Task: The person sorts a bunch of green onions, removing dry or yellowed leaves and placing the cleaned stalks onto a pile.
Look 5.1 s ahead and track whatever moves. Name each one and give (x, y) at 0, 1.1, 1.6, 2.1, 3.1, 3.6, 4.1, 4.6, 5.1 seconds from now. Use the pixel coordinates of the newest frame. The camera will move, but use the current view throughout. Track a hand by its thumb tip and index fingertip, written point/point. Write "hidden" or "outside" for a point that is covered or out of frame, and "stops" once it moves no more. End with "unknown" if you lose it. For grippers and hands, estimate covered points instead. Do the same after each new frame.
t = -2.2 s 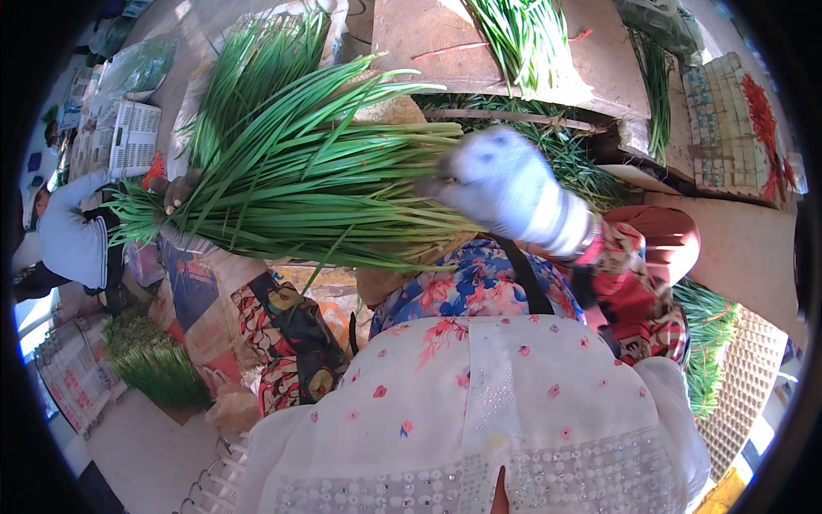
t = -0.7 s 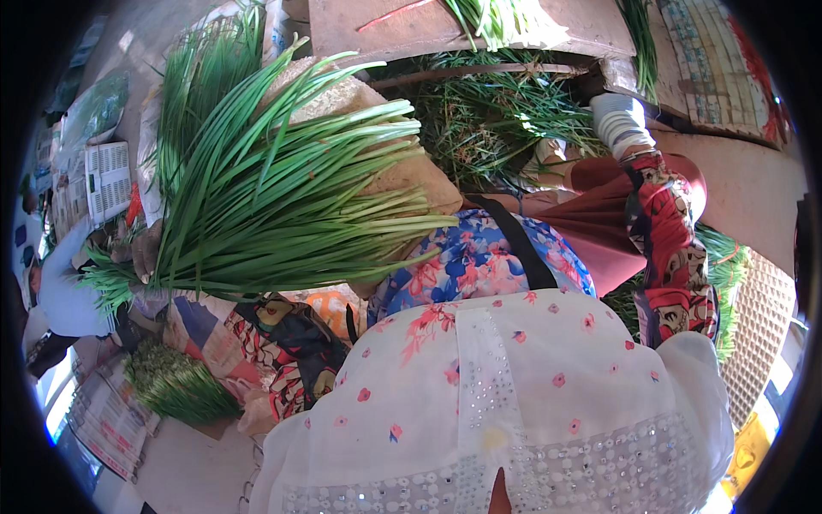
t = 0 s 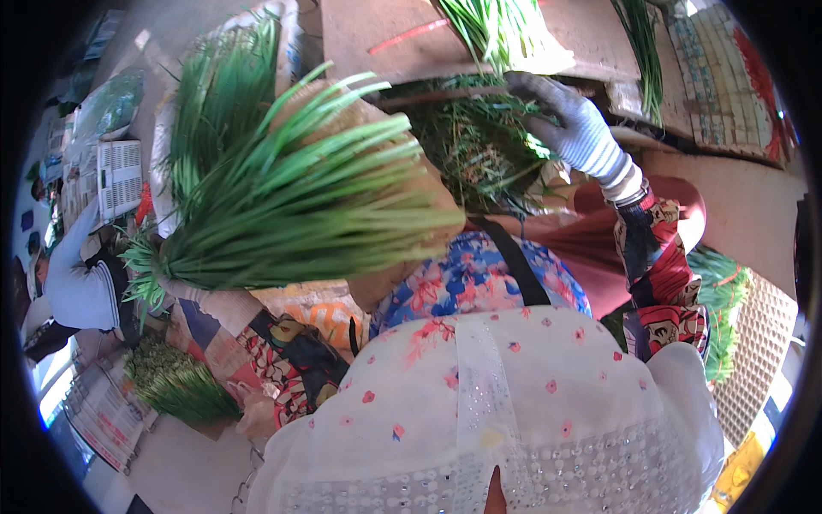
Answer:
bunch of green onions: (285, 206) (260, 159) (266, 141) (293, 147) (300, 182) (278, 199) (279, 200) (287, 230) (295, 195)
left hand: (159, 264)/(170, 232) (138, 186)/(153, 169) (145, 185)/(159, 159) (175, 217)/(186, 192) (176, 244)/(183, 229) (166, 253)/(173, 240) (160, 250)/(156, 224) (160, 248)/(164, 204) (165, 262)/(158, 219)
right hand: (527, 116)/(516, 79) (423, 118)/(411, 131) (378, 152)/(392, 132) (445, 118)/(450, 75) (494, 160)/(503, 149) (340, 175)/(351, 162) (562, 162)/(566, 151) (126, 288)/(128, 269) (569, 138)/(558, 131)

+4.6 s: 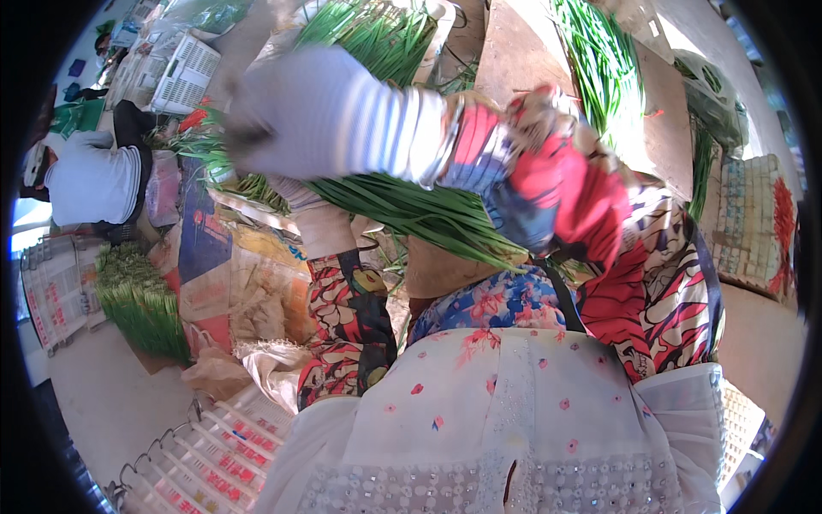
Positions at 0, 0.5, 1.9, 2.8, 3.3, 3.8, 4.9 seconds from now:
bunch of green onions: (392, 199) (408, 173) (381, 185) (414, 184) (410, 175) (406, 178) (399, 189)
left hand: (258, 144)/(282, 110) (251, 161)/(270, 118) (258, 174)/(264, 118) (254, 178)/(273, 134) (264, 154)/(273, 123) (272, 156)/(285, 140) (274, 170)/(291, 152)
right hand: (250, 143)/(252, 130) (639, 226)/(633, 218) (434, 200)/(418, 179) (724, 221)/(707, 182) (487, 237)/(498, 230) (634, 236)/(638, 238) (534, 230)/(525, 217)

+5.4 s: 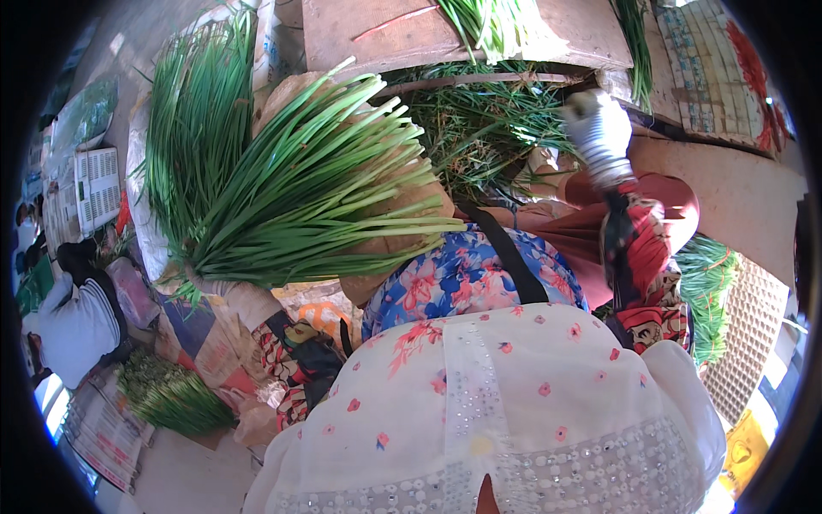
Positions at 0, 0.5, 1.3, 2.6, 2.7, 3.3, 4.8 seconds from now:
bunch of green onions: (308, 199) (301, 197) (291, 204) (296, 197) (297, 198) (293, 192) (289, 199)
left hand: (186, 259)/(187, 232) (179, 267)/(181, 237) (173, 272)/(166, 253) (168, 240)/(163, 210) (168, 242)/(163, 209) (165, 245)/(160, 201) (160, 268)/(148, 226)
right hand: (566, 116)/(572, 114) (439, 137)/(436, 136) (359, 142)/(384, 131) (264, 156)/(258, 145) (248, 148)/(244, 134) (361, 130)/(366, 110) (540, 116)/(519, 89)

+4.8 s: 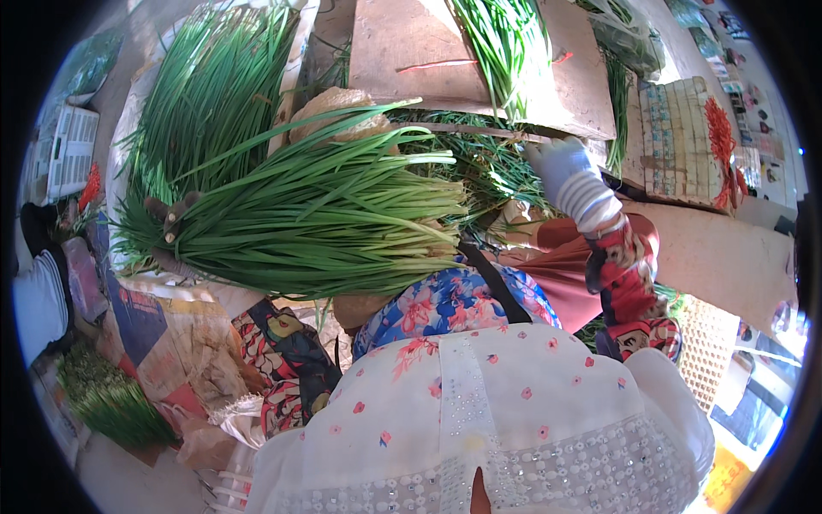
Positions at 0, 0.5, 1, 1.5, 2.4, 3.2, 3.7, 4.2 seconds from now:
bunch of green onions: (306, 216) (303, 227) (302, 229) (292, 226) (286, 239) (294, 239) (284, 251) (297, 241)
few green onion stalks: hidden (429, 149) (498, 143) (612, 10) hidden hidden hidden hidden
left hand: (152, 258)/(151, 208) (153, 256)/(156, 221) (155, 259)/(159, 224) (157, 244)/(162, 228) (140, 267)/(135, 248) (139, 273)/(138, 253) (140, 268)/(144, 270) (147, 269)/(148, 250)
right hand: (533, 176)/(519, 151) (493, 142)/(488, 144) (588, 168)/(576, 158) (631, 80)/(615, 64) (363, 142)/(352, 126) (456, 164)/(450, 163) (356, 201)/(340, 181) (536, 137)/(514, 125)

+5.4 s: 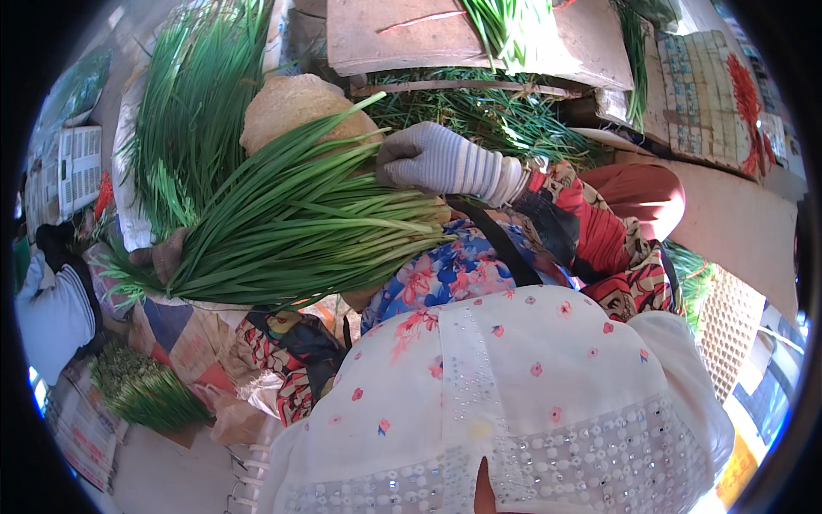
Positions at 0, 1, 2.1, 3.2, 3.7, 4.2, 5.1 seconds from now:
bunch of green onions: (289, 225) (266, 184) (238, 153) (627, 78) outside outside outside
left hand: (150, 281)/(159, 272) (136, 252)/(144, 224) (127, 232)/(139, 205) unknown
right hand: (388, 179)/(383, 175) (430, 182)/(430, 173) (399, 204)/(390, 199) (703, 53)/(682, 21) outside outside outside

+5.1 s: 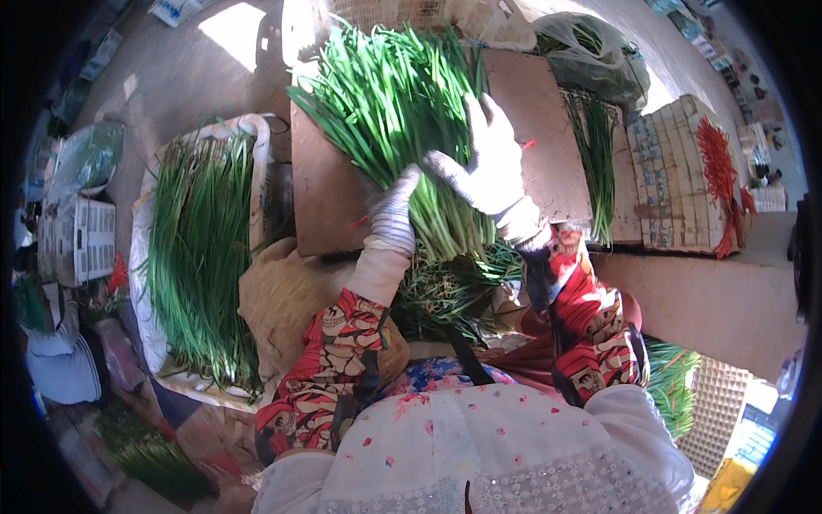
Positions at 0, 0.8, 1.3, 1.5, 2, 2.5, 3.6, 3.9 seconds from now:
bunch of green onions: (405, 135) (406, 132) (426, 131) (417, 133) (413, 127) (423, 133) stops
left hand: (405, 167)/(394, 158) (443, 171)/(374, 156) (377, 159)/(400, 141) (375, 157)/(401, 140) (455, 169)/(372, 154) (443, 172)/(370, 165) (459, 174)/(377, 159) (422, 175)/(369, 167)
right hand: (434, 160)/(472, 99) (398, 130)/(381, 115) (443, 26)/(425, 19) outside (424, 119)/(426, 105) (481, 33)/(467, 23) (441, 107)/(436, 94) (453, 60)/(450, 50)

